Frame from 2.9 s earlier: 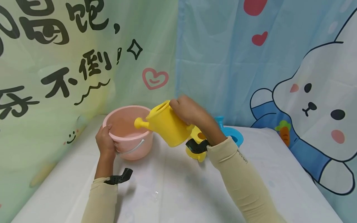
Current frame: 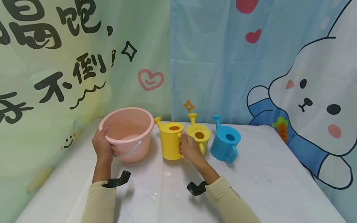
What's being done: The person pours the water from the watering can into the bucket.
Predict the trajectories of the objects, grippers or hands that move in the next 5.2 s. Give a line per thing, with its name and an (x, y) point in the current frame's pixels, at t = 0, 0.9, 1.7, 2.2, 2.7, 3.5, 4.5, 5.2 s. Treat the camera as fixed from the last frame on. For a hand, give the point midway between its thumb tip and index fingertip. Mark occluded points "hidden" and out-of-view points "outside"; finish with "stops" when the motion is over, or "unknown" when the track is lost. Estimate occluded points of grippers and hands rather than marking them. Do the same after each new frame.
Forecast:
right hand: (185, 137) (180, 145) (181, 148) (181, 150) (181, 151) (185, 153) (210, 148) (208, 149)

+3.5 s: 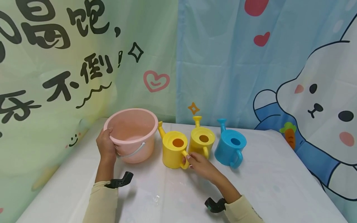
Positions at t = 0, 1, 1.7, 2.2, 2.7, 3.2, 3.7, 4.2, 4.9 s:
right hand: (189, 156) (214, 151) (213, 153) (204, 152) (202, 151) (214, 146) (220, 147) (222, 146) (226, 141)

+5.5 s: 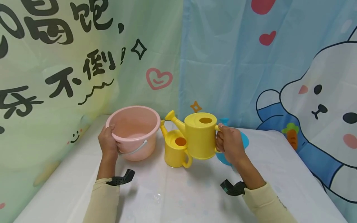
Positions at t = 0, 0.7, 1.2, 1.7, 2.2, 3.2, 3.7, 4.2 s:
yellow watering can: (201, 136) (193, 136) (191, 134) (187, 133) (182, 135) (181, 132) (180, 131) (180, 130)
right hand: (224, 132) (213, 127) (210, 125) (205, 124) (198, 124) (194, 120) (192, 118) (192, 116)

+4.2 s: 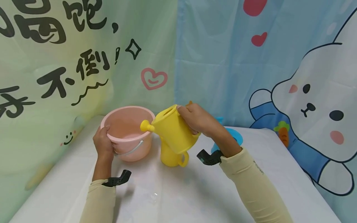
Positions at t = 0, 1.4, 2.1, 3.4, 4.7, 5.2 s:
right hand: (187, 115) (184, 111) (182, 109) (182, 109) stops

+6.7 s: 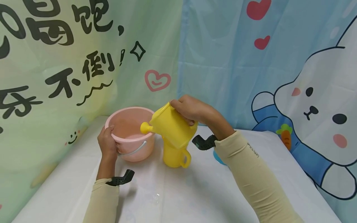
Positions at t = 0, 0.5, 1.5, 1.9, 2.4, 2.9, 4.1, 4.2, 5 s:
right hand: (182, 110) (181, 110) (179, 109) (178, 109) (175, 108) (175, 107) stops

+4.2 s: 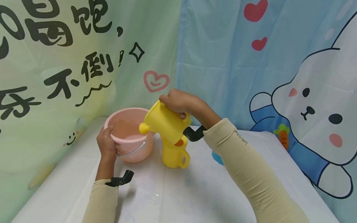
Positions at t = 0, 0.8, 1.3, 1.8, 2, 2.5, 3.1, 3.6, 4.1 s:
yellow watering can: (167, 121) (167, 122) (167, 121) (166, 121) (166, 121) (167, 123) (169, 124) (180, 114) (200, 116)
right hand: (171, 106) (172, 106) (171, 106) (171, 105) (170, 106) (173, 108) (182, 110) (202, 111) (220, 120)

